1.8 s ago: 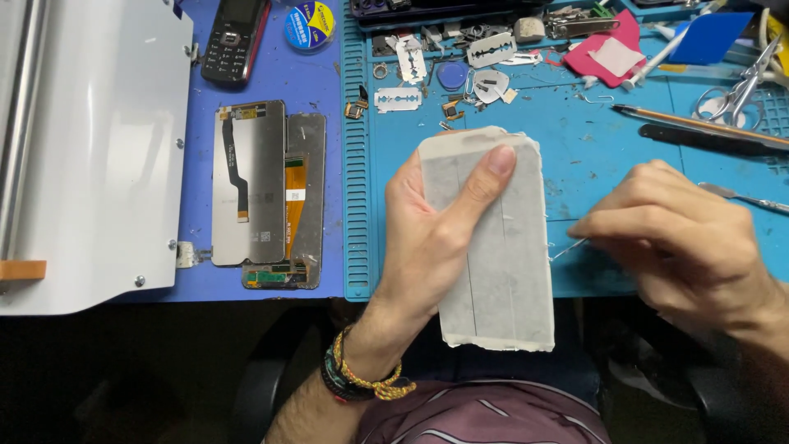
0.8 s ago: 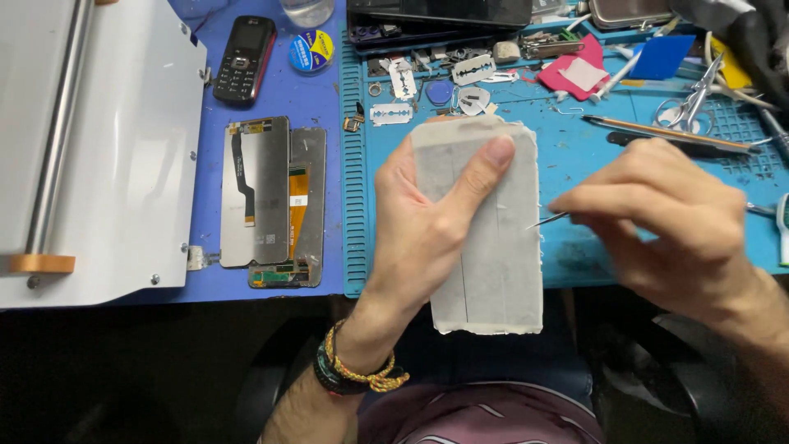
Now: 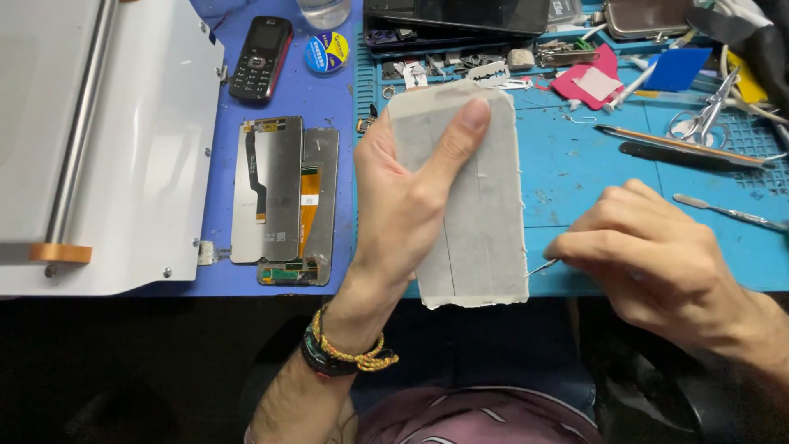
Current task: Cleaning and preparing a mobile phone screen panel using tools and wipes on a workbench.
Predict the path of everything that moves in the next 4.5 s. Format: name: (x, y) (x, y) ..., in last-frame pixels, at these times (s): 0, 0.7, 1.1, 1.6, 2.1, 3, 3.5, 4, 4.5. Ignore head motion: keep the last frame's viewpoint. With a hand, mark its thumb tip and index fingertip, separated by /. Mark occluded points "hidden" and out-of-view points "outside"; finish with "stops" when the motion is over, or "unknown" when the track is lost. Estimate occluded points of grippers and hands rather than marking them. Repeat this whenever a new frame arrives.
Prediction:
tape-covered phone screen panel: (466, 197) (463, 192) (466, 189) (444, 169) (446, 182) (470, 193) (463, 181) (465, 183) (465, 176)
metal scalpel: (551, 263) (561, 247) (541, 223) (543, 266) (574, 232) (563, 236) (632, 198) (610, 195) (532, 238)
left hand: (478, 108)/(481, 104) (471, 104)/(469, 97) (476, 102)/(470, 93) (439, 78)/(429, 60) (451, 93)/(444, 83) (465, 94)/(457, 92) (441, 81)/(443, 84) (455, 88)/(454, 79) (467, 92)/(455, 82)
right hand: (575, 246)/(553, 254) (594, 239)/(567, 233) (565, 204)/(545, 213) (588, 260)/(551, 253) (592, 216)/(578, 221) (546, 225)/(539, 231) (593, 199)/(642, 188) (563, 214)/(548, 190) (541, 214)/(542, 215)

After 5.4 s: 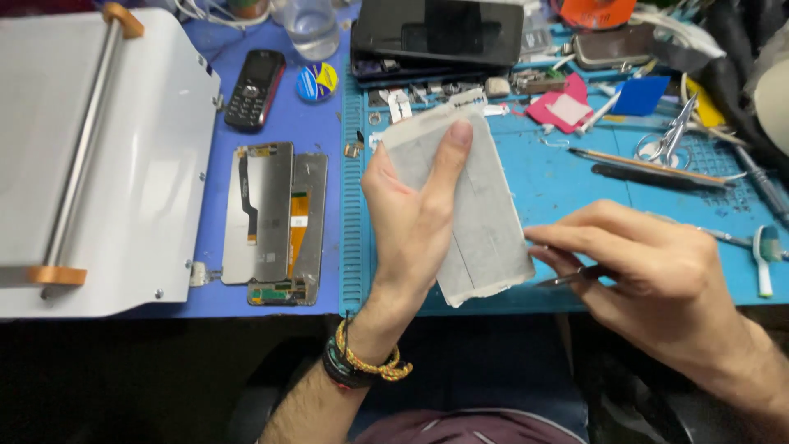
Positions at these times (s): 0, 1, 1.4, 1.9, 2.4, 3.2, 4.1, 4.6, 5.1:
tape-covered phone screen panel: (466, 203) (480, 229) (480, 235) (492, 249) (551, 185) (529, 247) (508, 342) (505, 333) (591, 320)
metal scalpel: (587, 274) (592, 275) (581, 258) (658, 221) (740, 183) (705, 230) (706, 156) (786, 181) (786, 181)
left hand: (462, 128)/(457, 120) (478, 143)/(470, 136) (477, 144)/(477, 146) (514, 167)/(504, 147) (504, 208)/(514, 171) (500, 179)/(487, 221) (486, 349)/(518, 318) (488, 323)/(491, 318) (362, 279)/(372, 301)
right hand: (542, 253)/(530, 237) (541, 275)/(537, 245) (537, 262)/(537, 278) (528, 256)/(543, 273) (664, 158)/(643, 152) (619, 227)/(602, 229) (674, 189)/(672, 131) (541, 349)/(513, 268) (606, 284)/(569, 243)

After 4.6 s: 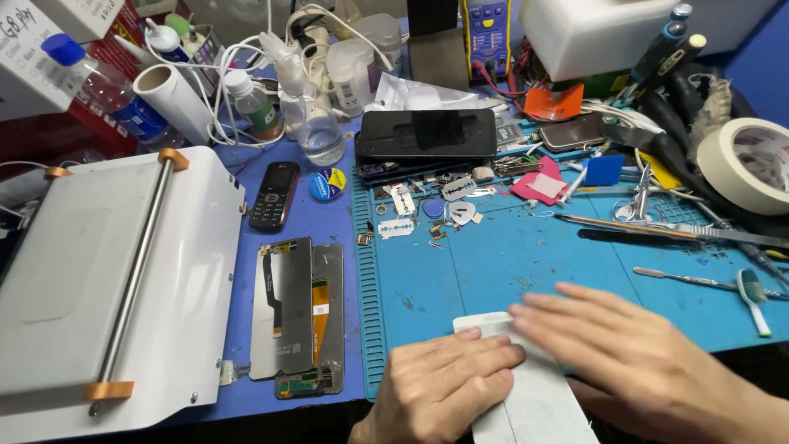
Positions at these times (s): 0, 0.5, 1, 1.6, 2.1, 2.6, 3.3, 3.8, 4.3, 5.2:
tape-covered phone screen panel: (524, 388) (597, 367) (522, 387) (536, 385) (533, 371) stops
orange pen-like tool: (623, 226) (623, 226) (623, 226) (623, 226) (623, 226) (623, 226) (623, 226) (623, 226) (623, 226) (629, 243)
black tweezers: (631, 239) (631, 239) (631, 239) (631, 239) (631, 239) (631, 239) (631, 239) (631, 239) (631, 239) (641, 254)
left hand: (506, 381)/(508, 376) (384, 352)/(395, 372) (537, 412)/(557, 397) (535, 398)/(525, 404) (521, 360)/(530, 342) (521, 360)/(531, 347) (516, 352)/(520, 349) (521, 357)/(534, 346) (529, 359)/(539, 360) (530, 365)/(537, 366)
right hand: (560, 401)/(520, 326) (601, 332)/(562, 299) (560, 349)/(543, 322) (568, 355)/(531, 320) (614, 314)/(570, 282) (754, 197)/(736, 189) (542, 130)/(522, 131) (712, 199)/(706, 145) (661, 235)/(677, 223) (648, 235)/(645, 209)

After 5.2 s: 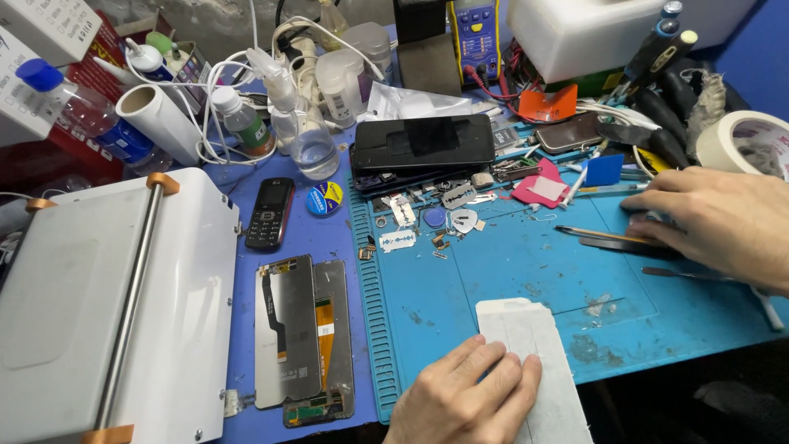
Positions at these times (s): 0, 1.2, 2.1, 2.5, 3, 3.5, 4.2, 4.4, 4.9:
white plastic pick with holes: hidden hidden (574, 274) (588, 268) (559, 288) (557, 296) stops
left hand: (525, 365)/(531, 366) (521, 372)/(527, 365) (526, 364)/(530, 356) (519, 358)/(529, 351) (527, 366)/(531, 364) (528, 376)/(534, 365) (564, 428)/(569, 391) (574, 434)/(584, 391) (542, 407)/(561, 390)
right hand: (631, 229)/(626, 203) (687, 211)/(666, 185) (617, 311)/(586, 291) (595, 282)/(606, 298) (596, 321)/(569, 295) (585, 318)/(563, 301) (579, 315)/(563, 297) stops

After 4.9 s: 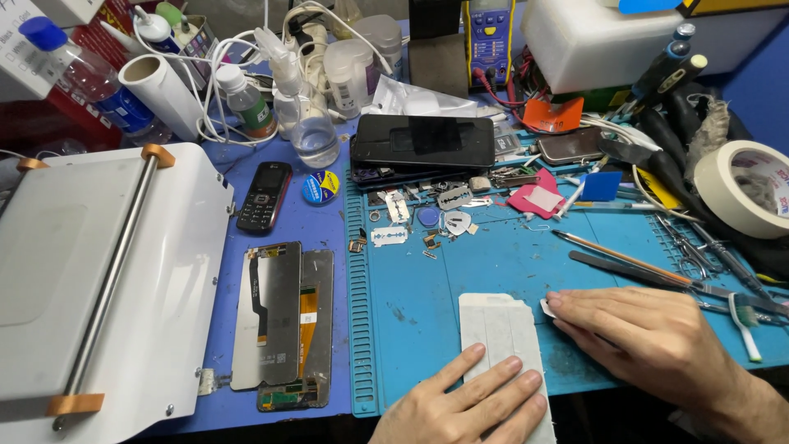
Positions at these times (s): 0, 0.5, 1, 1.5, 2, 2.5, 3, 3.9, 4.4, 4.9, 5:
white plastic pick with holes: (547, 307) (547, 311) (523, 343) (518, 351) (512, 344) (499, 350) (501, 364) (495, 325) (492, 305) (486, 335) (485, 342)
left hand: (522, 416)/(542, 401) (533, 413)/(545, 397) (539, 434)/(559, 421) (534, 429)/(555, 423) (511, 414)/(514, 424) (508, 423)/(513, 432) (512, 421)/(509, 437) outside outside/(519, 439) outside outside
right hand: (565, 327)/(552, 310) (581, 340)/(558, 313) (551, 383)/(525, 350) (558, 384)/(524, 358) (563, 392)/(519, 363) (540, 380)/(508, 355) (548, 391)/(511, 360) (532, 402)/(495, 372) (525, 383)/(495, 351) (529, 375)/(495, 349) (529, 397)/(493, 371)

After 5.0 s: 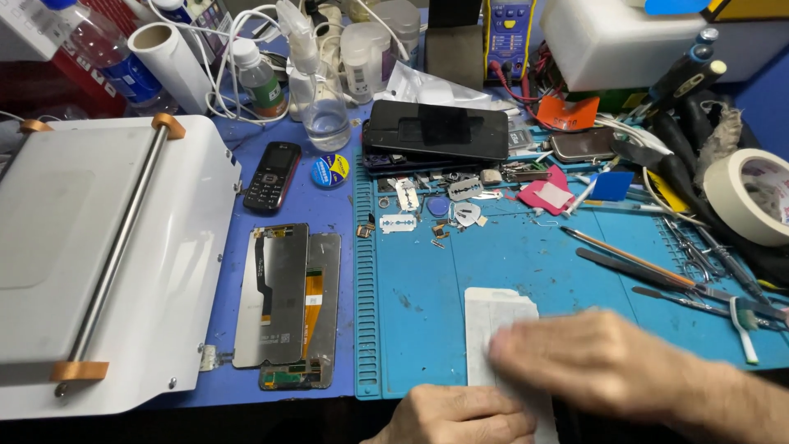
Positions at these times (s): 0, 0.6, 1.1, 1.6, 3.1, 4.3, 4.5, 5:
white plastic pick with holes: (493, 327) (483, 365) hidden hidden hidden (480, 288) (475, 290) (462, 335)
left hand: (522, 438)/(526, 437) (522, 440)/(531, 426) (525, 439)/(519, 443) (524, 435)/(527, 440) (526, 437)/outside (517, 433)/(540, 415) (513, 437)/(537, 417) (515, 435)/(524, 428)
right hand: (534, 383)/(498, 356) (529, 381)/(497, 355) (536, 386)/(498, 355) (535, 350)/(498, 322) (523, 357)/(491, 330) (513, 356)/(481, 326) (509, 360)/(478, 330) (503, 366)/(467, 335)

